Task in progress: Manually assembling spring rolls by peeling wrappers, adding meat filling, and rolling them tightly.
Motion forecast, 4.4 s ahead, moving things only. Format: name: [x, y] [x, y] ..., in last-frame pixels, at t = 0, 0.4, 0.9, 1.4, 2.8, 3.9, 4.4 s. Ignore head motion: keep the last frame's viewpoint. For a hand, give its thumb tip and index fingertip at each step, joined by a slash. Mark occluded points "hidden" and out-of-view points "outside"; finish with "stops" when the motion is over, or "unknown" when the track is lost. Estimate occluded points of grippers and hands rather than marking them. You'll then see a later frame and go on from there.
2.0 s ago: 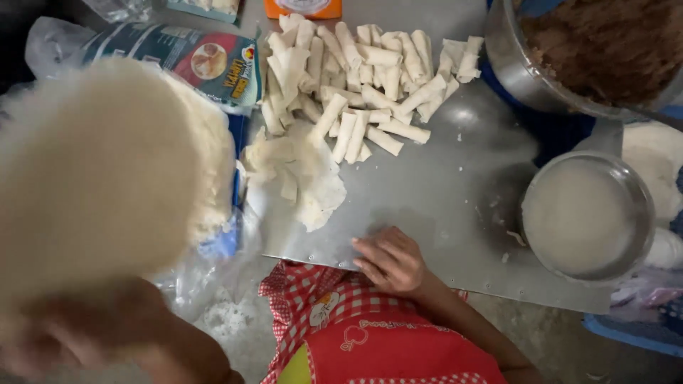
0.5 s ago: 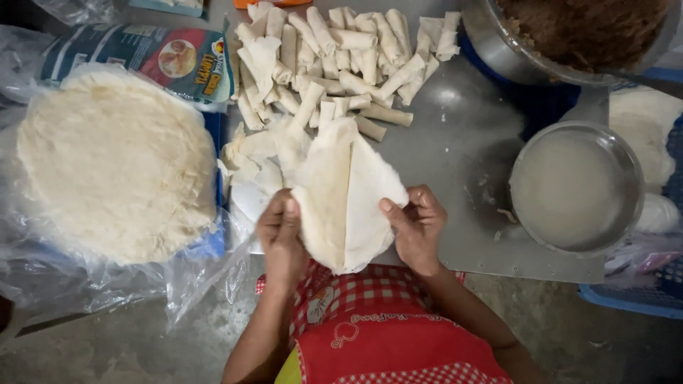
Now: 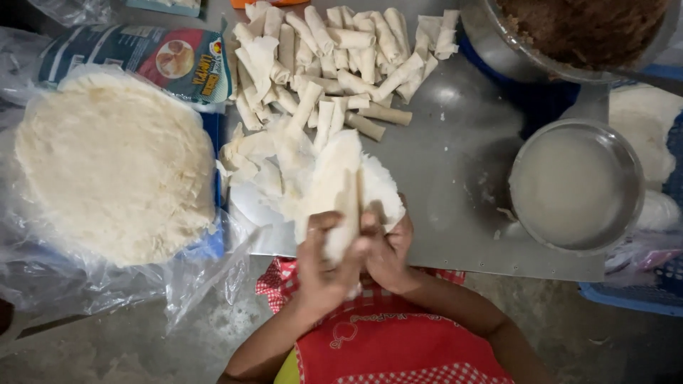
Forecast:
thin round wrapper for a spring roll: [357, 194] [363, 200] [366, 199] [377, 190] [370, 187] [349, 191] [340, 181]
right hand: [373, 220]/[372, 197] [430, 188]/[408, 165] [389, 206]/[390, 189] [407, 200]/[407, 198] [389, 227]/[385, 233] [424, 192]/[404, 187] [401, 189]/[401, 201]

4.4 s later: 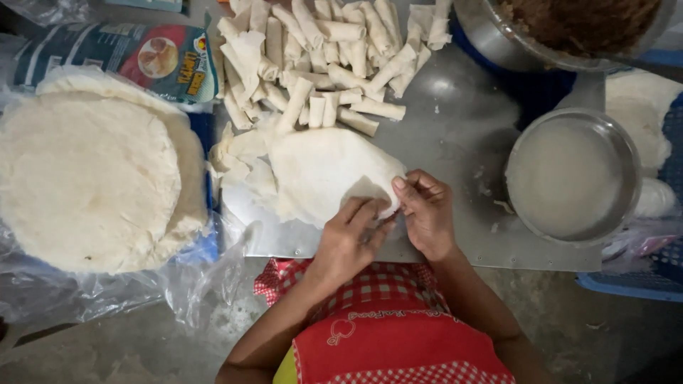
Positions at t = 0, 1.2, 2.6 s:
thin round wrapper for a spring roll: [334, 174] [358, 196] [398, 279]
left hand: [392, 223]/[388, 204] [314, 191]/[290, 204] [387, 284]/[399, 236]
right hand: [396, 180]/[397, 192] [422, 187]/[427, 182] [426, 294]/[429, 279]

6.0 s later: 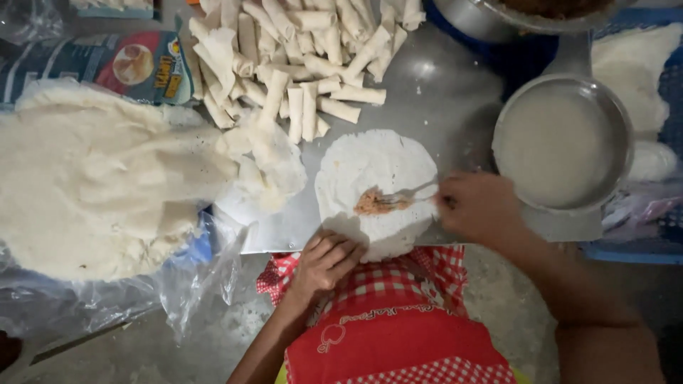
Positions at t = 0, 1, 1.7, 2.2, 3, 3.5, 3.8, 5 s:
thin round wrapper for a spring roll: [376, 192] [388, 179] [373, 183] [380, 179] [369, 171] [366, 162] [367, 161] [358, 141]
metal fork: [406, 197] hidden [615, 19] stops
left hand: [360, 258]/[361, 252] [351, 186]/[362, 164] [380, 244]/[380, 228] [412, 223]/[382, 160] [364, 203]/[373, 192] [372, 187]/[368, 181] [364, 181]/[363, 181] [337, 152]/[349, 129]
right hand: [436, 198]/[449, 206] [560, 49]/[545, 25] [384, 239]/[387, 232] [421, 202]/[419, 177] [390, 202]/[383, 203] [380, 178]/[375, 172] [380, 190]/[374, 181] [371, 157]/[349, 118]

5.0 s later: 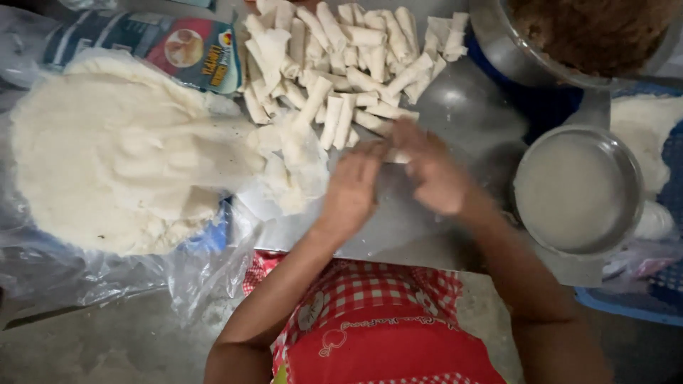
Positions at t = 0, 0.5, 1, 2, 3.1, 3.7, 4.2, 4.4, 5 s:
orange rectangular tray: hidden outside [358, 19] [369, 217] [369, 217] [363, 225] [360, 223] [357, 222] [352, 223]
spring roll: hidden hidden hidden [342, 236] [342, 236] [325, 224] hidden hidden hidden
spring roll: hidden hidden hidden hidden [331, 136] [332, 196] [341, 206] [332, 200] hidden
left hand: [373, 163]/[388, 143] [395, 154]/[407, 140] [215, 177]/[213, 180] [285, 158]/[283, 124] [331, 158]/[308, 110] [352, 228]/[314, 169] [360, 211]/[321, 171] [351, 212]/[309, 167] [350, 212]/[314, 169]
right hand: [400, 173]/[386, 132] outside [383, 175]/[369, 151] [366, 41]/[359, 20] [320, 143]/[324, 132] [339, 200]/[337, 200] [414, 77]/[389, 56] [362, 63]/[390, 55] [340, 191]/[323, 188]

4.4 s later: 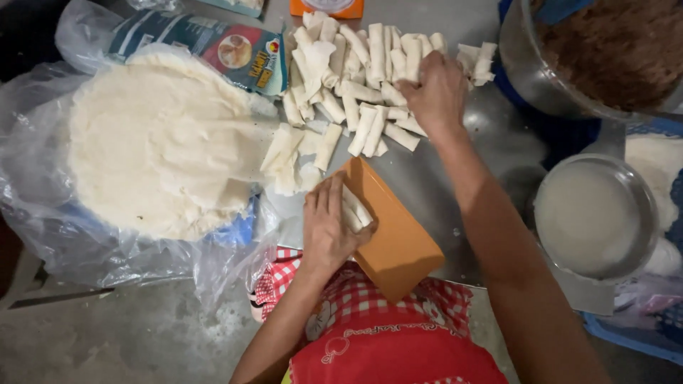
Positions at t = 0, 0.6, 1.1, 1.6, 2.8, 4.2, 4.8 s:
orange rectangular tray: [382, 229] [377, 230] [376, 227] [376, 233] [365, 229] [378, 226] [378, 226]
spring roll: hidden [353, 195] [353, 196] hidden hidden [367, 207] [367, 207]
spring roll: hidden hidden [391, 43] [360, 205] hidden [371, 193] [371, 193]
spring roll: hidden hidden hidden hidden [361, 173] [374, 182] [374, 182]
left hand: [376, 220]/[342, 173] [375, 220]/[346, 175] [385, 221]/[340, 165] [374, 222]/[347, 172] [367, 223]/[340, 178] [390, 130]/[381, 109] [372, 139]/[355, 110]
right hand: [396, 82]/[423, 77] [366, 199]/[350, 195] [393, 59]/[396, 52] [362, 206]/[358, 194] [364, 192]/[375, 179] [470, 138]/[465, 136] [429, 133]/[436, 116]

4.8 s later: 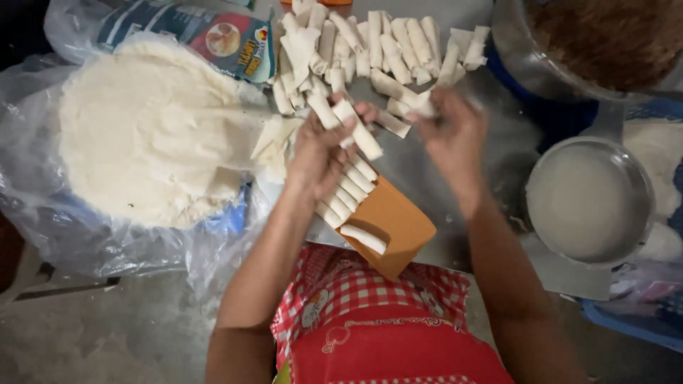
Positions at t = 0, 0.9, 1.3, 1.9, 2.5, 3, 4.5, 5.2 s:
orange rectangular tray: [371, 213] [371, 213] [371, 213] [371, 213] [371, 213] [371, 213] [371, 213] [348, 204]
spring roll: [422, 106] [371, 229] [362, 232] stops
spring roll: [357, 129] [338, 193] [375, 227] hidden hidden hidden [362, 218] [362, 218]
spring roll: [327, 115] [310, 169] [324, 176] [383, 216] hidden hidden [368, 209] [368, 209]
spring roll: hidden [358, 122] [358, 122] [358, 122] [358, 122] [372, 135] [372, 196] [372, 196]
spring roll: hidden [408, 115] [408, 115] [408, 115] [408, 115] [408, 115] [385, 178] [369, 183]
left hand: [355, 122]/[339, 93] [308, 174]/[314, 151] [330, 178]/[327, 145] [389, 251]/[387, 237] [387, 231]/[387, 223] [390, 234]/[388, 224] [292, 192]/[291, 179] [328, 185]/[317, 162]
right hand: [416, 117]/[422, 99] [361, 237]/[369, 218] [379, 216]/[382, 190] [396, 229]/[396, 221] [415, 135]/[423, 105] [382, 152]/[385, 135] [404, 197]/[407, 186] [354, 227]/[375, 179]

